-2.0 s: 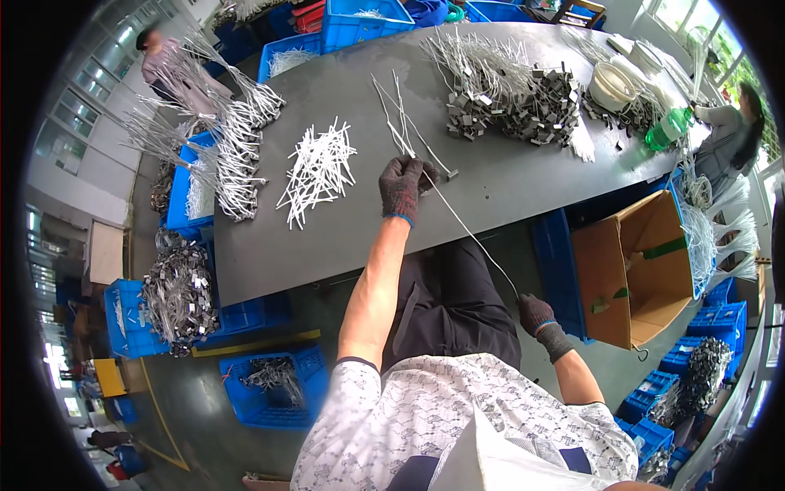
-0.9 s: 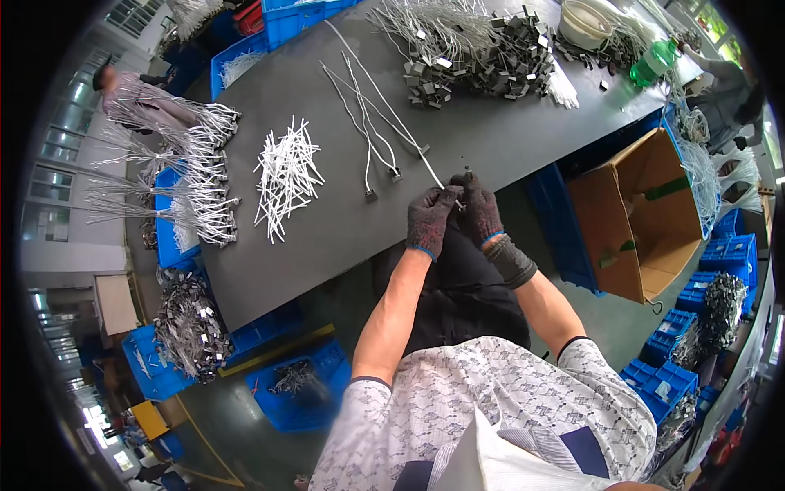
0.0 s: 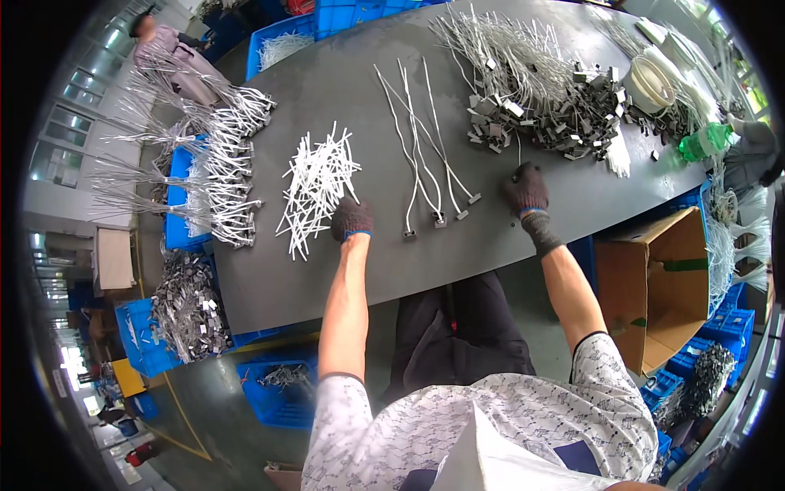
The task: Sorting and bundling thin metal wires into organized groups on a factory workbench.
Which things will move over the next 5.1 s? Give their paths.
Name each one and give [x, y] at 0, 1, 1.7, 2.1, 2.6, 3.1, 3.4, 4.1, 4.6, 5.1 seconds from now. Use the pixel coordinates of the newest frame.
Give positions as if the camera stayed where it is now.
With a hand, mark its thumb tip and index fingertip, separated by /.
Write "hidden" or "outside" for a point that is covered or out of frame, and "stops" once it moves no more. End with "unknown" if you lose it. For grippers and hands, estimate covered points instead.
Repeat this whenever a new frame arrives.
thin wire with metal end tab: [518, 141] [478, 244] [478, 226] [421, 137] [421, 144] hidden hidden hidden hidden hidden
thin wire with metal end tab: hidden hidden hidden hidden hidden [567, 167] [563, 230] [483, 263] [459, 155] [432, 154]
short white sleeve tube: [352, 193] [413, 188] [460, 197] [477, 229] [433, 193] hidden hidden hidden hidden hidden
short white sleeve tube: hidden hidden hidden hidden hidden hidden [364, 202] [379, 181] [485, 218] [458, 213]
left hand: [359, 202]/[353, 206] [442, 195]/[443, 196] [478, 214]/[480, 220] [492, 252]/[494, 257] [430, 201]/[426, 199] [368, 188]/[362, 193] [379, 211]/[380, 213] [414, 198]/[416, 196] [500, 236]/[495, 243] [486, 233]/[485, 239]
right hand: [506, 175]/[519, 173] [531, 312]/[532, 309] [525, 307]/[522, 299] [497, 257]/[502, 234] [561, 138]/[570, 128] [565, 207]/[566, 208] [561, 326]/[565, 324] [545, 323]/[546, 321] [518, 288]/[518, 278] [514, 232]/[520, 209]

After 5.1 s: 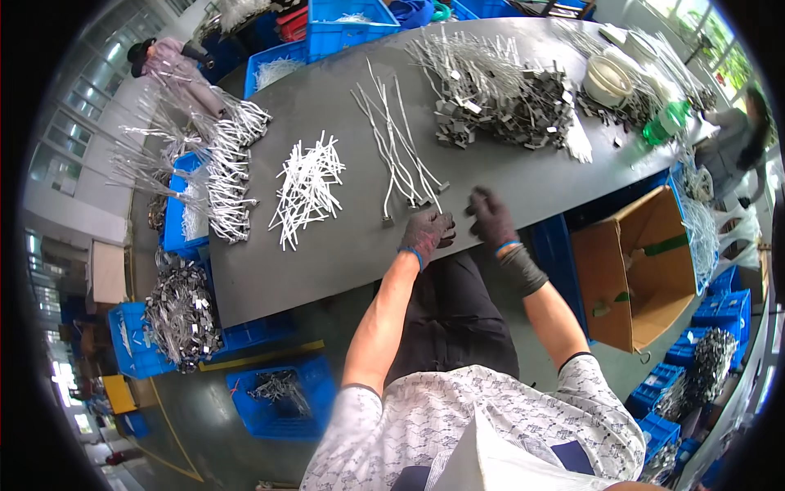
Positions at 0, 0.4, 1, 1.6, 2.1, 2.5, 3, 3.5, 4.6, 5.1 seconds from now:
thin wire with metal end tab: hidden hidden [498, 155] [520, 231] [466, 237] [455, 210] [429, 120] [390, 140] hidden hidden
short white sleeve tube: [430, 194] [414, 183] hidden hidden hidden hidden hidden hidden hidden hidden
short white sleeve tube: hidden hidden [328, 202] [376, 197] [363, 153] [424, 170] [458, 195] [401, 183] hidden hidden
left hand: [456, 210]/[456, 217] [397, 189]/[397, 194] [339, 213]/[335, 219] [395, 207]/[398, 207] [387, 168]/[387, 165] [443, 184]/[446, 191] [467, 217]/[469, 214] [389, 189]/[388, 191] [349, 221]/[348, 224] [350, 222]/[347, 221]
right hand: [481, 206]/[485, 187] [503, 127]/[509, 115] [500, 222]/[501, 219] [530, 324]/[529, 324] [523, 313]/[521, 310] [506, 300]/[507, 295] [462, 224]/[464, 204] [482, 120]/[495, 113] [516, 174]/[518, 167] [507, 173]/[515, 168]

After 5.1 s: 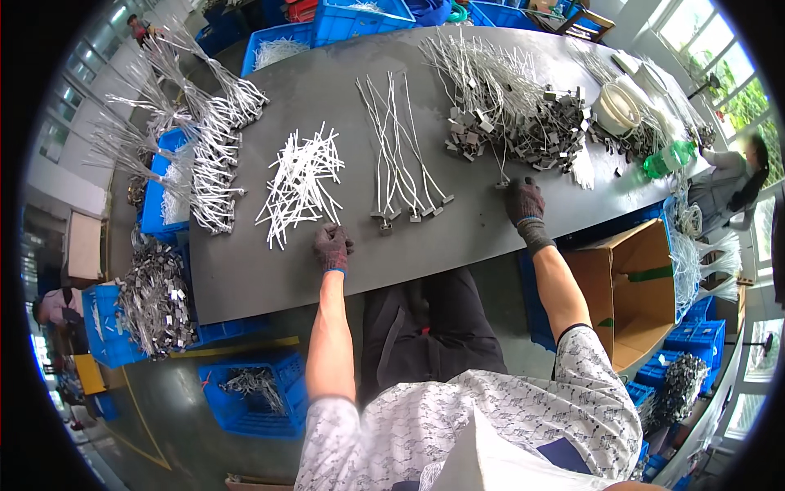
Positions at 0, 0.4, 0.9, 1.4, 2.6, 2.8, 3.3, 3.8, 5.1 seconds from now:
thin wire with metal end tab: [498, 160] [505, 191] [527, 265] [470, 259] [393, 161] [394, 165] [394, 165] [394, 165] hidden
thin wire with metal end tab: [505, 150] [505, 150] [505, 150] [505, 150] [505, 150] [505, 161] [516, 179] [520, 275] [470, 281]
short white sleeve tube: [334, 212] [333, 214] [375, 210] [380, 174] [390, 199] [392, 209] [392, 209] [392, 209] hidden
short white sleeve tube: hidden hidden hidden hidden hidden hidden [322, 194] [333, 212] [370, 191]
left hand: [343, 226]/[339, 225] [344, 226]/[341, 225] [399, 219]/[402, 218] [409, 181]/[413, 186] [395, 216]/[387, 223] [382, 210]/[376, 214] [336, 205]/[321, 211] [339, 226]/[340, 228] [399, 202]/[399, 201]
right hand: [510, 192]/[518, 187] [513, 257]/[511, 253] [521, 350]/[522, 349] [516, 329]/[516, 329] [506, 225]/[523, 211] [496, 224]/[508, 214] [511, 268]/[514, 258] [518, 366]/[517, 365] [511, 346]/[510, 342]

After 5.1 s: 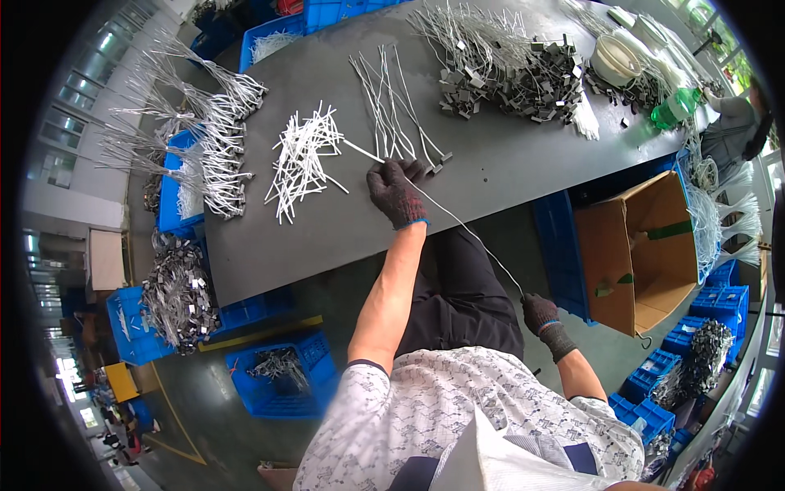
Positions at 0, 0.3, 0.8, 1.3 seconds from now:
thin wire with metal end tab: [459, 221] [464, 217] [432, 118] [404, 117]
short white sleeve tube: [363, 152] [408, 148] [471, 180] [420, 161]
left hand: [392, 160]/[392, 159] [425, 165]/[425, 167] [492, 199]/[495, 200] [432, 169]/[436, 180]
right hand: [527, 306]/[526, 302] [525, 309]/[524, 305] [500, 206]/[491, 201] [497, 150]/[503, 145]

